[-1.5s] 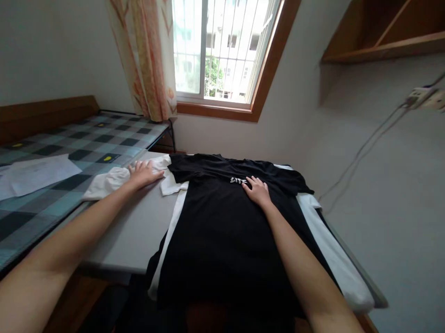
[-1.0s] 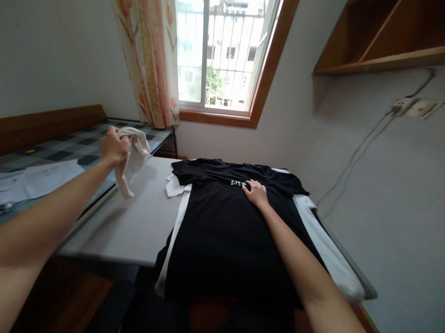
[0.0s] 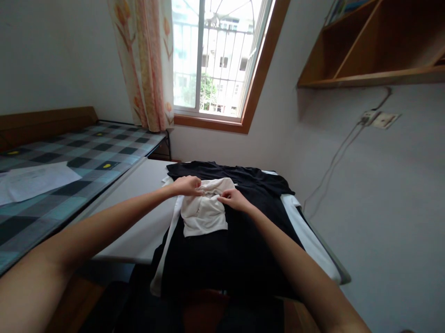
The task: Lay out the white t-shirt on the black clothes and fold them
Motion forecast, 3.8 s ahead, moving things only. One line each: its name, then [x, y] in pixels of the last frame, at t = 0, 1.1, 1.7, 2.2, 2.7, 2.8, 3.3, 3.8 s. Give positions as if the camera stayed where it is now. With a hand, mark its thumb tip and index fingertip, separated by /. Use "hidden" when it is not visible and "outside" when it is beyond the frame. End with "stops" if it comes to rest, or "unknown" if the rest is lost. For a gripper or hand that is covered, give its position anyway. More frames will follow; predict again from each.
cream-white t-shirt: [206, 207] [214, 209] [212, 206] [219, 180] [222, 186] [222, 194] [210, 188] [195, 173]
left hand: [204, 194]/[198, 190] [217, 183]/[209, 174] [203, 167]/[205, 166] [185, 165]/[184, 150] [180, 170]/[176, 162] [187, 177]/[183, 165] [219, 160]/[216, 162] [197, 150]/[194, 148]
right hand: [217, 195]/[222, 198] [215, 190]/[215, 192] [209, 203]/[206, 200] [251, 155]/[249, 157] [266, 160]/[266, 163] [258, 163]/[257, 164] [237, 174]/[236, 168] [225, 174]/[231, 178]

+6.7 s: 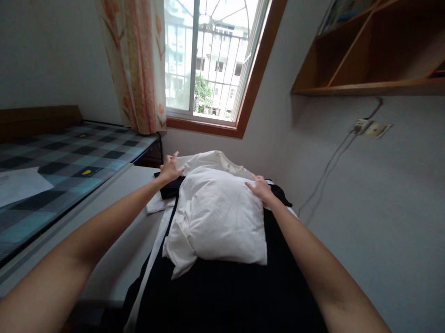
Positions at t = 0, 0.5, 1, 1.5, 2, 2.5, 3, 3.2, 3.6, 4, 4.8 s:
cream-white t-shirt: [218, 211] [219, 214] [218, 216] [222, 243] [222, 241] [216, 234] [217, 245] [217, 245] [217, 245] [217, 245] [218, 251]
stack of black and white shirts: [222, 282] [222, 282] [222, 282] [222, 282] [222, 282] [222, 282] [222, 282] [222, 282] [222, 282] [222, 282] [299, 256]
right hand: [245, 182]/[248, 177] [254, 217]/[267, 230] [255, 245]/[251, 241] [284, 260]/[277, 246] [256, 218]/[259, 220] [234, 201]/[233, 199] [233, 203]/[232, 198] [238, 216]/[235, 203] [245, 221]/[242, 210] [243, 218]/[240, 208] [246, 220]/[242, 211]

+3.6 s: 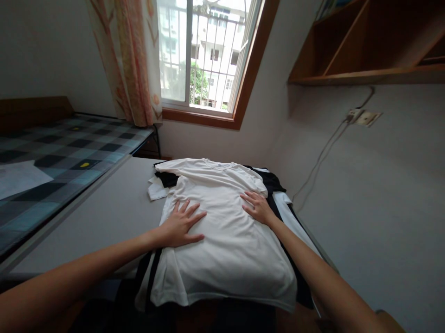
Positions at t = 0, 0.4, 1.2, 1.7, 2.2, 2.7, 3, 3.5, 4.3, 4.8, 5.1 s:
cream-white t-shirt: [221, 225] [221, 225] [219, 227] [201, 224] [149, 214] [156, 206] [162, 207] [160, 212] [153, 203] stops
stack of black and white shirts: [280, 209] [280, 209] [281, 213] [270, 222] [192, 249] [198, 241] [205, 244] [202, 252] [189, 252] [187, 247] [188, 242]
left hand: [202, 238]/[206, 213] [195, 224]/[199, 208] [183, 206]/[184, 190] [165, 205]/[170, 203] unknown
right hand: [243, 206]/[240, 196] [241, 203]/[238, 195] [244, 205]/[240, 197] [233, 204]/[231, 195] [184, 200]/[189, 191] [216, 192]/[215, 186] [228, 201]/[224, 194] [249, 239]/[229, 214] [210, 205]/[196, 196] [212, 195]/[203, 183] [220, 187]/[215, 185]

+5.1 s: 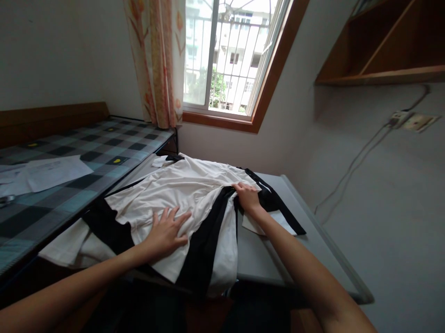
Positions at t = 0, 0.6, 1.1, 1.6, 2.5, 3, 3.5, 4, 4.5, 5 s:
cream-white t-shirt: [178, 197] [196, 175] [230, 186] [215, 190] [218, 175] [220, 177] [214, 187] stops
stack of black and white shirts: [205, 240] [196, 202] [218, 206] [205, 223] [209, 193] [211, 192] [199, 214] [198, 213] [196, 215] [197, 208]
left hand: [183, 237]/[189, 214] [184, 191]/[190, 186] [212, 185]/[213, 179] [176, 224]/[185, 199] [191, 182]/[192, 172] [186, 179]/[188, 177] [160, 191]/[164, 192] [159, 194]/[169, 189] [148, 193]/[159, 190] [159, 192]/[168, 189]
right hand: [238, 190]/[232, 187] [240, 194]/[236, 192] [248, 224]/[243, 222] [242, 237]/[234, 220] [245, 203]/[238, 193] [246, 204]/[239, 196] [232, 234]/[225, 223] [242, 225]/[240, 214] [248, 232]/[245, 219] [248, 243]/[249, 239]

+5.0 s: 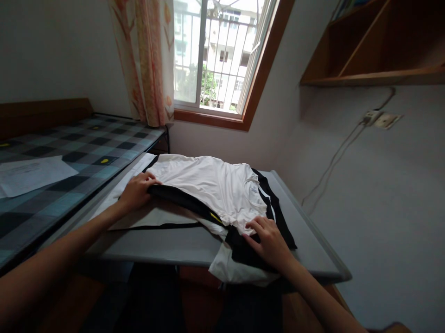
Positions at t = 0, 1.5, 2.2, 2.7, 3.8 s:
cream-white t-shirt: [207, 183] [221, 179] [221, 181] [206, 182] [206, 182]
stack of black and white shirts: [191, 205] [188, 188] [189, 193] [190, 218] [190, 218]
left hand: [152, 191]/[161, 187] [158, 186]/[158, 188] [155, 222]/[160, 225] [127, 179]/[130, 182] [144, 193]/[142, 184]
right hand: [242, 235]/[243, 231] [188, 154]/[183, 151] [187, 154]/[182, 151] [144, 209]/[141, 206] [226, 193]/[226, 186]

